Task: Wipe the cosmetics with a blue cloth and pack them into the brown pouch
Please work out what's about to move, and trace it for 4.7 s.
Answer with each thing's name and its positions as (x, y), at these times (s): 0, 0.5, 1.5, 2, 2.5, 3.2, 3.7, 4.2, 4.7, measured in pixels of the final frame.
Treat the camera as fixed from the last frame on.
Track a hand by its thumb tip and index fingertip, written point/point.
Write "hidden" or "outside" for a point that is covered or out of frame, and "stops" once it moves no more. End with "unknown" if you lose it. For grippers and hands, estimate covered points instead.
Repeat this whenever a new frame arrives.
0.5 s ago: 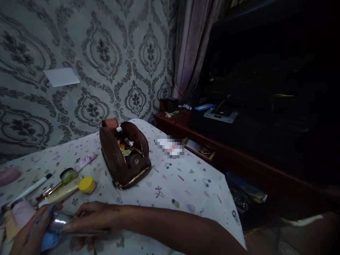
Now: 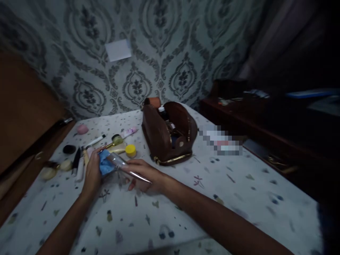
metallic rose-gold tube: (130, 170) (131, 183) (123, 184) (125, 170) (124, 180) (124, 191) (127, 179) (127, 186) (127, 194)
blue cloth: hidden (107, 179) (106, 182) (102, 164) (101, 162) (103, 171) (103, 165) (99, 161) (109, 174)
right hand: (120, 167)/(121, 169) (119, 171)/(118, 179) (112, 183)/(114, 180) (118, 165)/(116, 165) (113, 174)/(114, 176) (113, 178)/(111, 185) (119, 168)/(116, 172) unknown

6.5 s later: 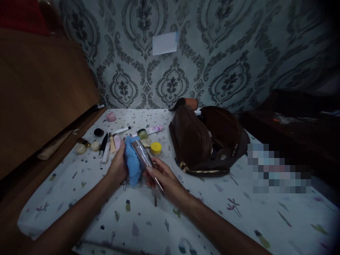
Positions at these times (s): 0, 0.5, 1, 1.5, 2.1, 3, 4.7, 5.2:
metallic rose-gold tube: (147, 163) (140, 176) (140, 184) (141, 182) (144, 172) (149, 171) (167, 161) (212, 168)
blue cloth: (132, 161) (142, 150) (138, 166) (145, 159) (140, 161) (147, 161) hidden hidden
left hand: (125, 139)/(140, 148) (141, 152)/(144, 158) (144, 153)/(150, 164) (151, 167)/(157, 155) (148, 166)/(140, 169) (153, 173)/(144, 168) unknown
right hand: (146, 168)/(144, 165) (146, 165)/(149, 171) (148, 165)/(145, 152) (152, 161)/(156, 156) (158, 155)/(157, 154) (160, 153)/(157, 149) (167, 181)/(164, 159) unknown

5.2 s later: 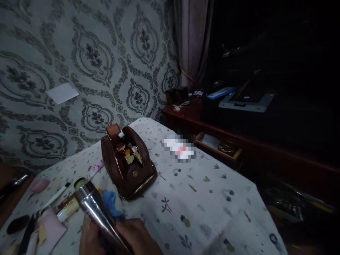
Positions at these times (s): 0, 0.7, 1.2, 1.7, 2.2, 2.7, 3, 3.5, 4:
metallic rose-gold tube: (104, 207) (153, 178) (139, 153) (122, 142) hidden hidden hidden hidden hidden
blue cloth: hidden (120, 204) (115, 191) (118, 190) (118, 192) (118, 191) (118, 193) (117, 193) hidden

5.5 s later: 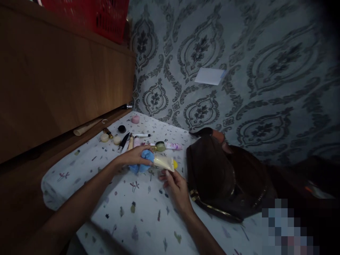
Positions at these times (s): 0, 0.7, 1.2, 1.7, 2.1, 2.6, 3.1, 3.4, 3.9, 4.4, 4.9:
blue cloth: (142, 161) (148, 168) (150, 171) (154, 168) (157, 168) (153, 173) (152, 170) (152, 170) (152, 168) (158, 171) (155, 181)
cream tube with white cap: (162, 162) (168, 171) (171, 168) (173, 170) (173, 171) (172, 172) (167, 171) (165, 174) (162, 177) (163, 173) (160, 182)
left hand: (153, 165)/(152, 156) (164, 161)/(156, 163) (161, 153)/(161, 153) (157, 148)/(167, 156) (165, 162)/(164, 161) (161, 153)/(158, 164) (159, 152)/(156, 161) (160, 152)/(156, 161) (157, 148)/(156, 159) (164, 157)/(166, 158) (168, 162)/(164, 172)
right hand: (166, 170)/(163, 170) (172, 173)/(170, 171) (177, 170)/(175, 165) (176, 168)/(175, 165) (175, 171)/(173, 166) (171, 172)/(172, 166) (169, 173)/(172, 166) (165, 179)/(166, 171) (167, 175)/(161, 180) (168, 174)/(160, 176) (162, 179)/(173, 166)

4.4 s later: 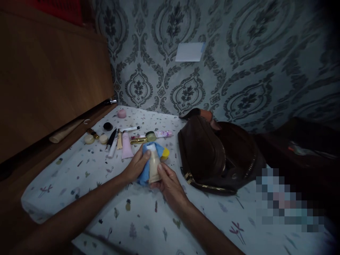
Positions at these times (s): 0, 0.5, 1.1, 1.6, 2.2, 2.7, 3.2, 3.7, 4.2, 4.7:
blue cloth: (147, 164) (145, 174) (145, 165) (143, 166) (156, 159) (156, 164) (155, 160) (157, 170) (151, 167) (155, 162)
cream tube with white cap: (154, 164) (151, 174) (154, 170) (153, 168) (153, 171) (158, 169) (157, 166) (160, 172) (156, 169) (161, 164)
left hand: (150, 147)/(154, 148) (155, 152)/(153, 163) (149, 145)/(150, 159) (152, 150)/(147, 161) (157, 162)/(153, 164) (161, 173)/(158, 165) (159, 171)/(155, 164) (161, 180)/(162, 165) (159, 172)/(151, 167) (157, 168)/(157, 162)
right hand: (157, 164)/(150, 168) (152, 171)/(163, 155) (152, 171)/(158, 151) (162, 162)/(159, 153) (159, 164)/(163, 153) (159, 165)/(161, 165) (161, 165)/(159, 158) (164, 161)/(164, 169) (164, 161)/(163, 163) (166, 161)/(165, 155)

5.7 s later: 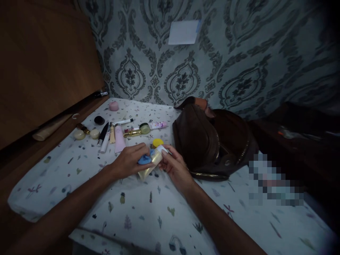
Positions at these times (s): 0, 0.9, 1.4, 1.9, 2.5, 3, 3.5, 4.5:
blue cloth: (146, 159) (144, 154) (161, 163) (226, 118) (205, 112) (209, 114) (213, 115) (204, 114)
cream tube with white cap: (151, 164) (159, 151) (187, 149) outside outside outside (330, 142) (244, 99)
left hand: (155, 163)/(149, 158) (153, 153)/(153, 144) (170, 157)/(163, 159) (241, 113)/(233, 116) (217, 115)/(214, 117) unknown
right hand: (162, 150)/(160, 148) (158, 157)/(154, 151) (186, 164)/(179, 152) outside/(320, 151) outside/(318, 160) (335, 168)/(318, 159) (329, 153)/(316, 151) (252, 102)/(249, 98)

